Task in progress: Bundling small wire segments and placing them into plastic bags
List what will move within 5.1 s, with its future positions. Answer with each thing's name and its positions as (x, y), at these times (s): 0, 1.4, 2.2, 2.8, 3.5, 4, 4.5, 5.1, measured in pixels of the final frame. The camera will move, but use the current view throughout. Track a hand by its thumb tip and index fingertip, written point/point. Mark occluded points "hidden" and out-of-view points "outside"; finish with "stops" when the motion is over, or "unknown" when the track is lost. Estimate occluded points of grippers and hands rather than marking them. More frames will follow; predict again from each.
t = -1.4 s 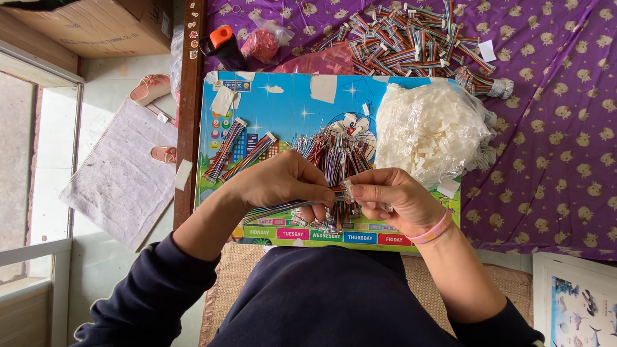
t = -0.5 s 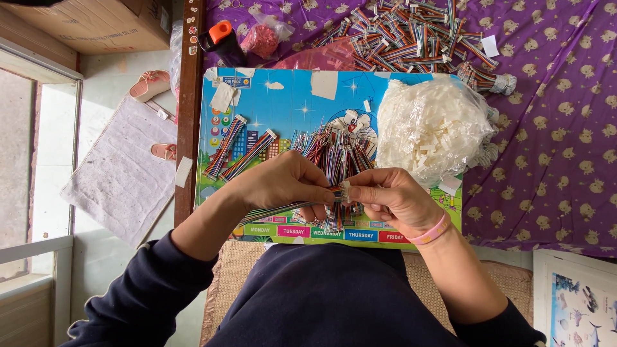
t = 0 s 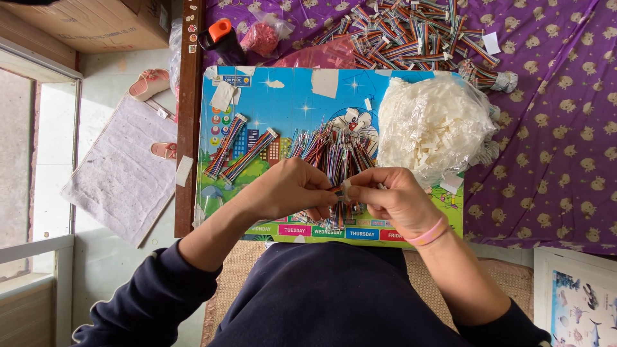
multicolored ribbon wire bundle: (294, 204) (301, 191) (242, 151) stops
multicolored ribbon wire bundle: hidden hidden hidden (298, 148) (345, 136) (320, 142) (314, 158) (323, 179)
small white plastic connector: (344, 190) (342, 182) (273, 134) (278, 134) stops
left hand: (333, 200)/(332, 209) (332, 189)/(326, 203) (272, 151)/(272, 149) (296, 182)/(287, 190) (337, 181)/(335, 186) (335, 177)/(330, 198) (329, 166)/(336, 179) (320, 131)/(328, 137)
right hand: (350, 192)/(345, 187) (343, 186)/(340, 181) (364, 169)/(355, 172) (310, 198)/(303, 205) (329, 195)/(328, 205) (324, 198)/(331, 216) (325, 206)/(331, 220) (337, 218)/(333, 225)

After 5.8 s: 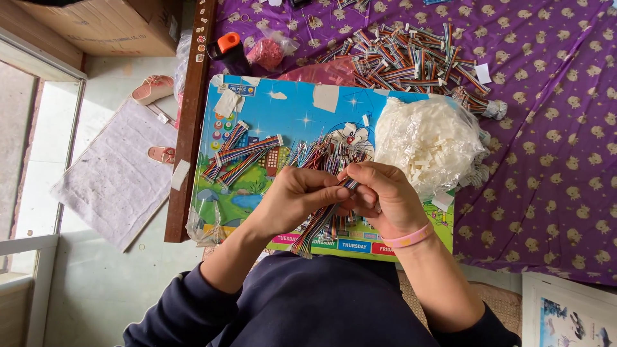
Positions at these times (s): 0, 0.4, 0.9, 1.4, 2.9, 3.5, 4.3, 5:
multicolored ribbon wire bundle: (321, 216) (320, 224) (317, 214) (306, 205) (306, 221) (295, 219) (295, 226) (296, 224)
small white plastic connector: hidden hidden hidden hidden (349, 201) (355, 210) (358, 213) (359, 214)
left hand: (354, 193)/(354, 203) (355, 195)/(353, 209) (347, 186)/(347, 196) (329, 184)/(333, 192) (340, 209)/(342, 215) (342, 217)/(342, 221) (344, 223)/(345, 227) (346, 222)/(346, 226)
right hand: (349, 167)/(341, 173) (348, 170)/(342, 179) (348, 165)/(339, 175) (359, 184)/(348, 169) (346, 205)/(337, 201) (361, 211)/(347, 198) (364, 214)/(349, 201) (366, 216)/(352, 201)

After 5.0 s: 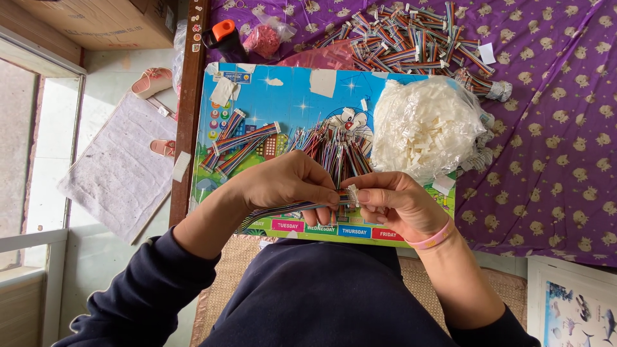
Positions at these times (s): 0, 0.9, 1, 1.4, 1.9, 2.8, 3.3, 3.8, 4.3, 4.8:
multicolored ribbon wire bundle: (289, 207) (287, 207) (289, 207) (289, 207) (288, 203) (292, 205) (294, 203) (292, 201) (296, 195) (294, 192)
small white plastic connector: (353, 196) (350, 195) (351, 192) (350, 190) (350, 187) (344, 190) (342, 187) (338, 187) (338, 182) (335, 181)
left hand: (338, 203)/(339, 207) (337, 200)/(338, 207) (338, 200)/(337, 208) (337, 198)/(336, 206) (338, 194)/(338, 202) (337, 197)/(333, 208) (334, 190)/(332, 205) (324, 190)/(322, 208) (326, 168)/(323, 181) (325, 168)/(315, 184)
right hand: (360, 198)/(346, 183) (356, 197)/(343, 183) (356, 194)/(344, 182) (358, 189)/(349, 183) (358, 187)/(349, 180) (351, 192)/(346, 186) (344, 189)/(341, 185) (335, 188)/(332, 188) (341, 185)/(336, 180) (335, 186)/(333, 183)

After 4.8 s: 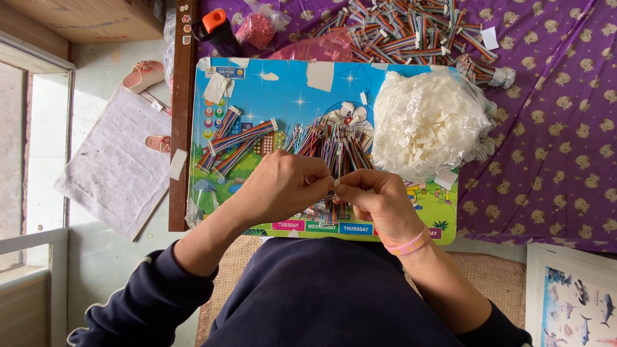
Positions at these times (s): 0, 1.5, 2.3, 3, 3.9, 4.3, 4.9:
multicolored ribbon wire bundle: (294, 200) (293, 190) (290, 179) stops
small white plastic connector: (336, 186) (339, 177) (346, 176) stops
left hand: (326, 175)/(315, 192) (326, 177)/(322, 192) (327, 179)/(322, 178) (324, 174)/(320, 181) (331, 177)/(324, 186) (327, 178)/(318, 187) (329, 179)/(324, 184)
right hand: (336, 191)/(334, 188) (340, 180)/(336, 177) (350, 176)/(343, 175) (351, 175)/(346, 172) (355, 177)/(348, 173) (353, 180)/(346, 174) (349, 178)/(343, 173)

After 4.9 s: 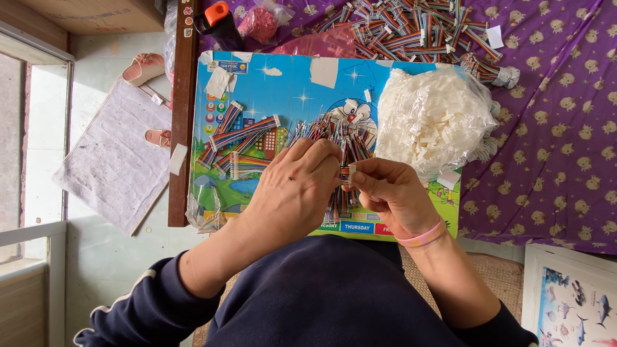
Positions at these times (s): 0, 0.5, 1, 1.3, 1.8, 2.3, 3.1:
multicolored ribbon wire bundle: (291, 171) (291, 171) (295, 175) (291, 178) (297, 189) (299, 189) (296, 172)
left hand: (333, 176)/(328, 180) (333, 178)/(325, 180) (332, 176)/(327, 183) (329, 180)/(320, 188) (329, 181)/(323, 191) (335, 184)/(328, 189) (337, 174)/(332, 173)
right hand: (354, 175)/(347, 169) (352, 173)/(344, 168) (353, 172)/(346, 167) (347, 177)/(342, 173) (350, 186)/(344, 182) (352, 179)/(346, 174) (353, 172)/(347, 168)

